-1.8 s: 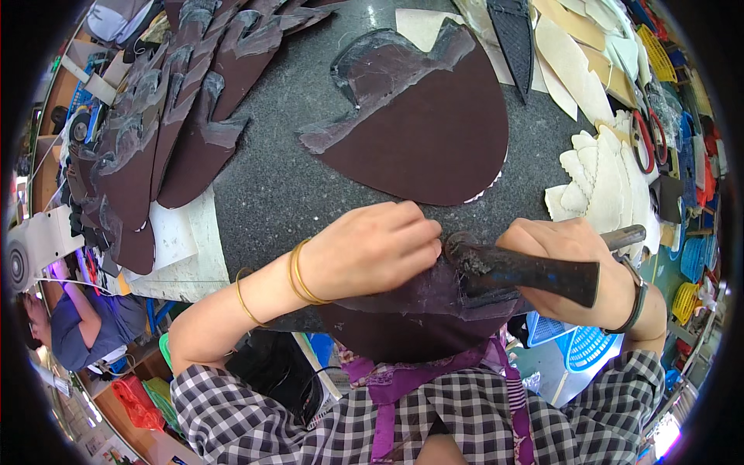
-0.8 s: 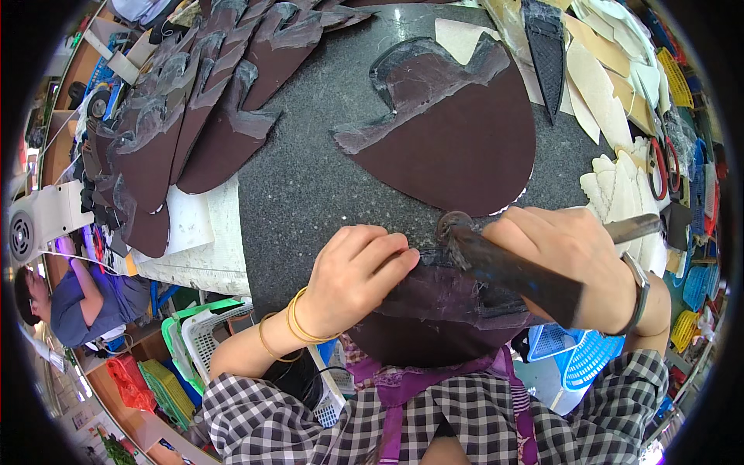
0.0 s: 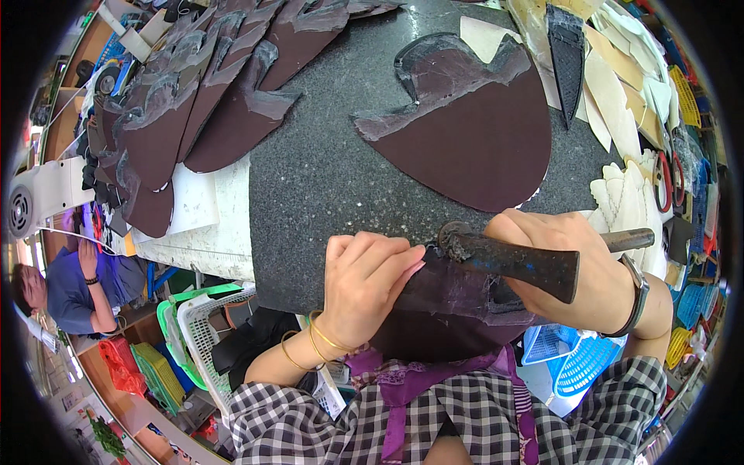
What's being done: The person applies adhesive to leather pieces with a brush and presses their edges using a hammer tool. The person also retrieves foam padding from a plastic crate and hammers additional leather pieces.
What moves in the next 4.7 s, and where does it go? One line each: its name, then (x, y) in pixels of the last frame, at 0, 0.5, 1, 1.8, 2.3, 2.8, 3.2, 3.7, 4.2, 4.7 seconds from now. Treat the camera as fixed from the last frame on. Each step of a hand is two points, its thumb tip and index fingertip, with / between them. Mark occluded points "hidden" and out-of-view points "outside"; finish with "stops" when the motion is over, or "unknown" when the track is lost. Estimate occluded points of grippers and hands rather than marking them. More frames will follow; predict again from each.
dark metal cobbler's hammer: (517, 258) (518, 253) (518, 276) (541, 233) (612, 203) (580, 214) (594, 241) (606, 221) stops
brown leather shoe upper: (448, 305) (452, 305) (447, 311) (459, 301) (498, 131) stops
brown leather shoe upper: (238, 119) (238, 119) (238, 119) (238, 119) (229, 119) (224, 120) (407, 355) (476, 315) (462, 308) (455, 289)
left hand: (417, 269)/(420, 251) (413, 276)/(426, 253) (416, 281)/(423, 258) (438, 263)/(442, 238) (306, 79)/(310, 56) (234, 86)/(236, 68) (329, 364)/(332, 240) (488, 232)/(494, 208) (479, 237)/(488, 224) (451, 201)/(446, 187)
right hand: (505, 273)/(509, 245) (513, 267)/(501, 237) (504, 284)/(497, 255) (541, 263)/(542, 249) (613, 220)/(612, 209) (584, 237)/(594, 226) (612, 254)/(632, 230) (532, 286)/(537, 279) (486, 262)/(501, 244) (514, 267)/(532, 251)

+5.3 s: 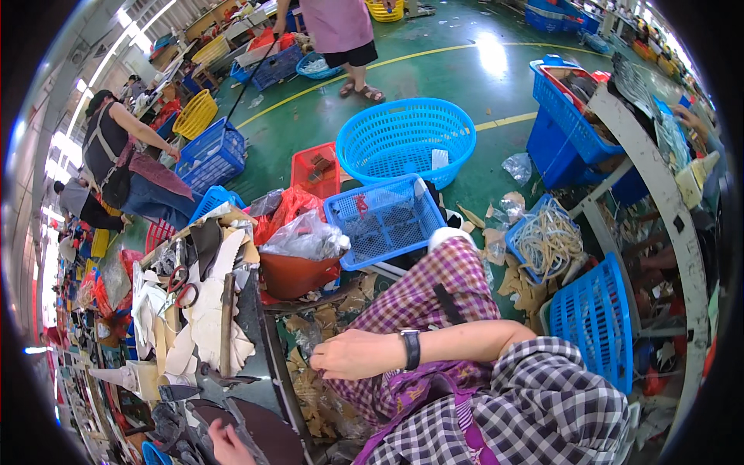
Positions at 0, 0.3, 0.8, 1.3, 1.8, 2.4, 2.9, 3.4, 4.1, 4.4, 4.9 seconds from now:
bunch of white foam padding: hidden hidden hidden hidden hidden hidden hidden (251, 139) (251, 139) (251, 139) (257, 155)
left hand: (235, 424)/(221, 422) (272, 368)/(244, 349) (270, 376)/(249, 354) (332, 271)/(327, 254) (432, 293)/(420, 292) (385, 147)/(387, 155) (483, 130)/(482, 136) (342, 128)/(345, 132) (245, 132)/(245, 136) (243, 140)/(241, 143) (253, 160)/(246, 171)
right hand: (329, 378)/(325, 364) (370, 339)/(366, 328) (450, 240)/(444, 239) (539, 187)/(534, 189) (508, 56)/(504, 57) (466, 38)/(465, 43) (395, 21)/(396, 24) (316, 50)/(317, 54) (262, 102)/(265, 103) (265, 133)/(267, 133) (272, 151)/(270, 154)

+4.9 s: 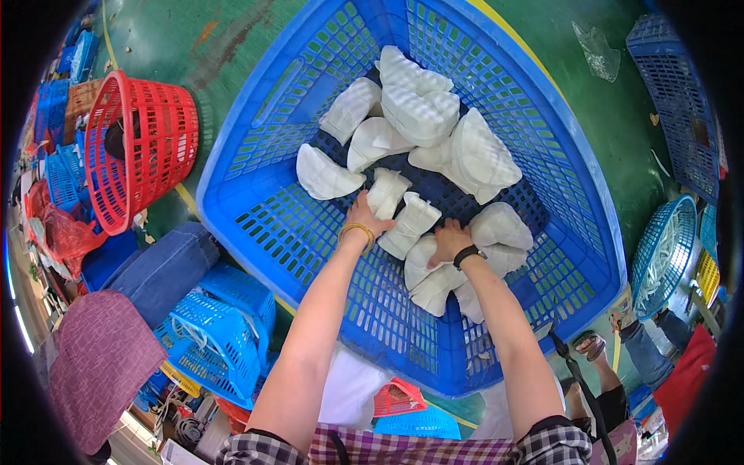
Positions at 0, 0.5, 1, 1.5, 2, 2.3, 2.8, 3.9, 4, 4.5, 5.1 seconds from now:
bunch of white foam padding: (410, 230) (400, 313) outside outside outside outside outside outside outside (240, 458) (228, 422)
left hand: (392, 224)/(361, 192) (371, 341)/(314, 286) outside outside outside outside outside outside outside (236, 459)/(232, 452) (218, 426)/(212, 421)
right hand: (433, 268)/(437, 228) (445, 360)/(438, 303) outside outside outside outside outside outside outside outside/(235, 458) (234, 427)/(228, 417)

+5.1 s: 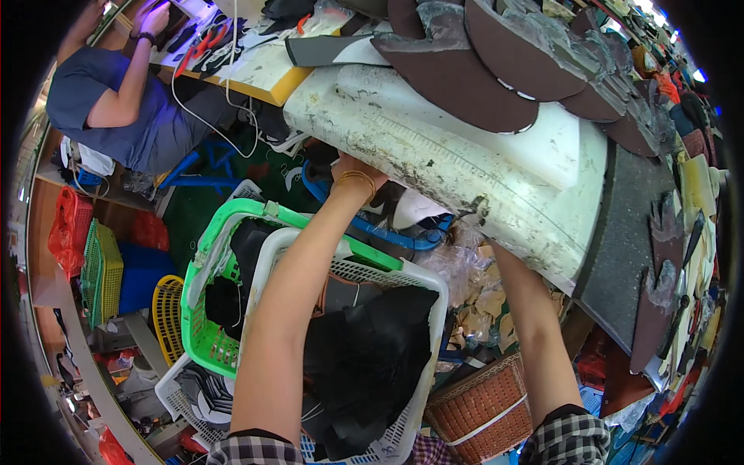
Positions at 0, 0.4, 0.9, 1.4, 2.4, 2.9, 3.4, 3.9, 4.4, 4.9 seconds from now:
dark metal cobbler's hammer: (652, 324) (652, 324) (652, 324) (633, 318) (627, 318) (632, 315) (653, 294) (615, 361) (587, 400) (604, 379)
brown leather shoe upper: (653, 314) (653, 314) (653, 314) (627, 308) (655, 263) (680, 279) (650, 396) (621, 375) (624, 361) (618, 355)
bunch of white foam padding: (413, 203) (428, 206) hidden hidden hidden hidden hidden hidden hidden hidden
left hand: (392, 163)/(375, 138) (413, 168)/(391, 134) (357, 245)/(340, 225) (631, 250)/(634, 220) (647, 205)/(637, 197) (670, 217)/(667, 211) (658, 329)/(658, 323) (618, 324)/(629, 315) (626, 325)/(632, 325) (619, 327)/(627, 328)
right hand: (467, 241)/(470, 217) (455, 230)/(464, 210) (547, 411)/(544, 399) (648, 334)/(663, 317) (636, 336)/(652, 318) (650, 329)/(661, 315) (674, 309)/(677, 304) (634, 375)/(642, 358) (624, 401)/(642, 366) (644, 363)/(654, 352)

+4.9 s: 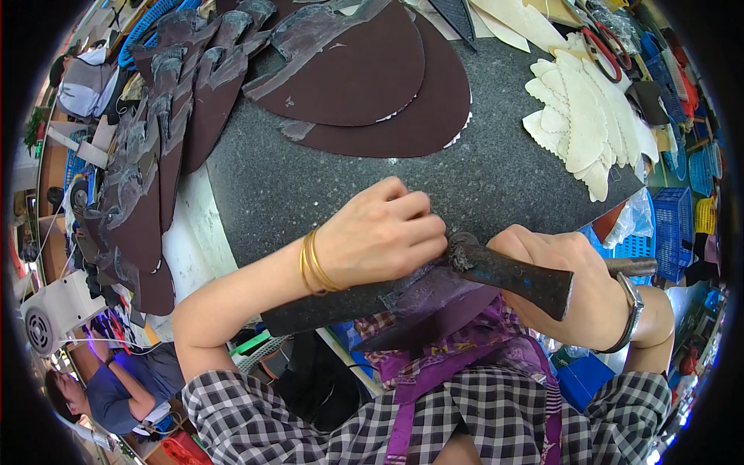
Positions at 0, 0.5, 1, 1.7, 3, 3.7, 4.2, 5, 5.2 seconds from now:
dark metal cobbler's hammer: (514, 272) (523, 262) (529, 256) (521, 249) (553, 261) (532, 265) (564, 252) (552, 243) (553, 235)
brown leather shoe upper: (428, 305) (430, 308) (439, 305) (448, 303) (452, 290) (454, 287) (477, 277) (472, 276) (480, 276)
left hand: (418, 261)/(433, 251) (414, 269)/(425, 261) (418, 285)/(432, 261) (414, 283)/(425, 264) (444, 260)/(464, 237) (427, 272)/(440, 250) (453, 262)/(466, 249) (456, 256)/(460, 236) (452, 267)/(460, 251)
right hand: (503, 279)/(503, 261) (507, 284)/(511, 256) (510, 274)/(507, 253) (501, 274)/(504, 245) (548, 267)/(546, 241) (531, 257)/(525, 238) (558, 262)/(553, 238) (548, 245)/(541, 231) (550, 249)/(545, 221)

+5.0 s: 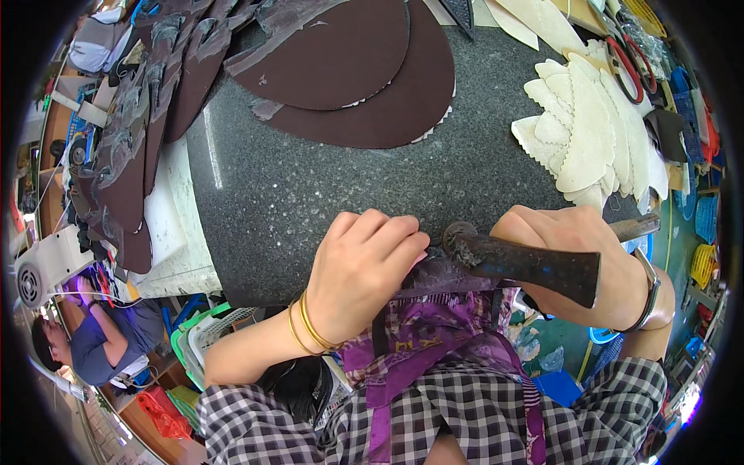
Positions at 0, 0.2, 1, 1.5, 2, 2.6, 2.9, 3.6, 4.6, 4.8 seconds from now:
dark metal cobbler's hammer: (529, 263) (532, 254) (511, 275) (506, 247) (511, 256) (507, 231) (500, 267) (506, 254) (594, 184) (618, 194)
brown leather shoe upper: (442, 277) (452, 278) (447, 279) (458, 276) (462, 278) (467, 264) (464, 277) (470, 278) (399, 78) (399, 78)
brown leather shoe upper: (195, 76) (195, 76) (195, 76) (195, 76) (195, 76) (195, 76) (195, 76) (195, 76) (177, 89) (182, 233)
left hand: (418, 257)/(423, 238) (412, 268)/(422, 254) (420, 270)/(423, 253) (421, 279)/(426, 257) (420, 289)/(435, 268) (429, 276)/(440, 260) (430, 281)/(433, 264) (443, 278)/(448, 252) (158, 59)/(152, 51) (101, 153)/(92, 138)
right hand: (519, 267)/(511, 252) (520, 273)/(517, 242) (509, 283)/(504, 255) (510, 259)/(496, 228) (507, 268)/(505, 246) (510, 238)/(513, 218) (503, 261)/(506, 239) (507, 264)/(499, 253) (577, 196)/(574, 184) (601, 204)/(597, 187)

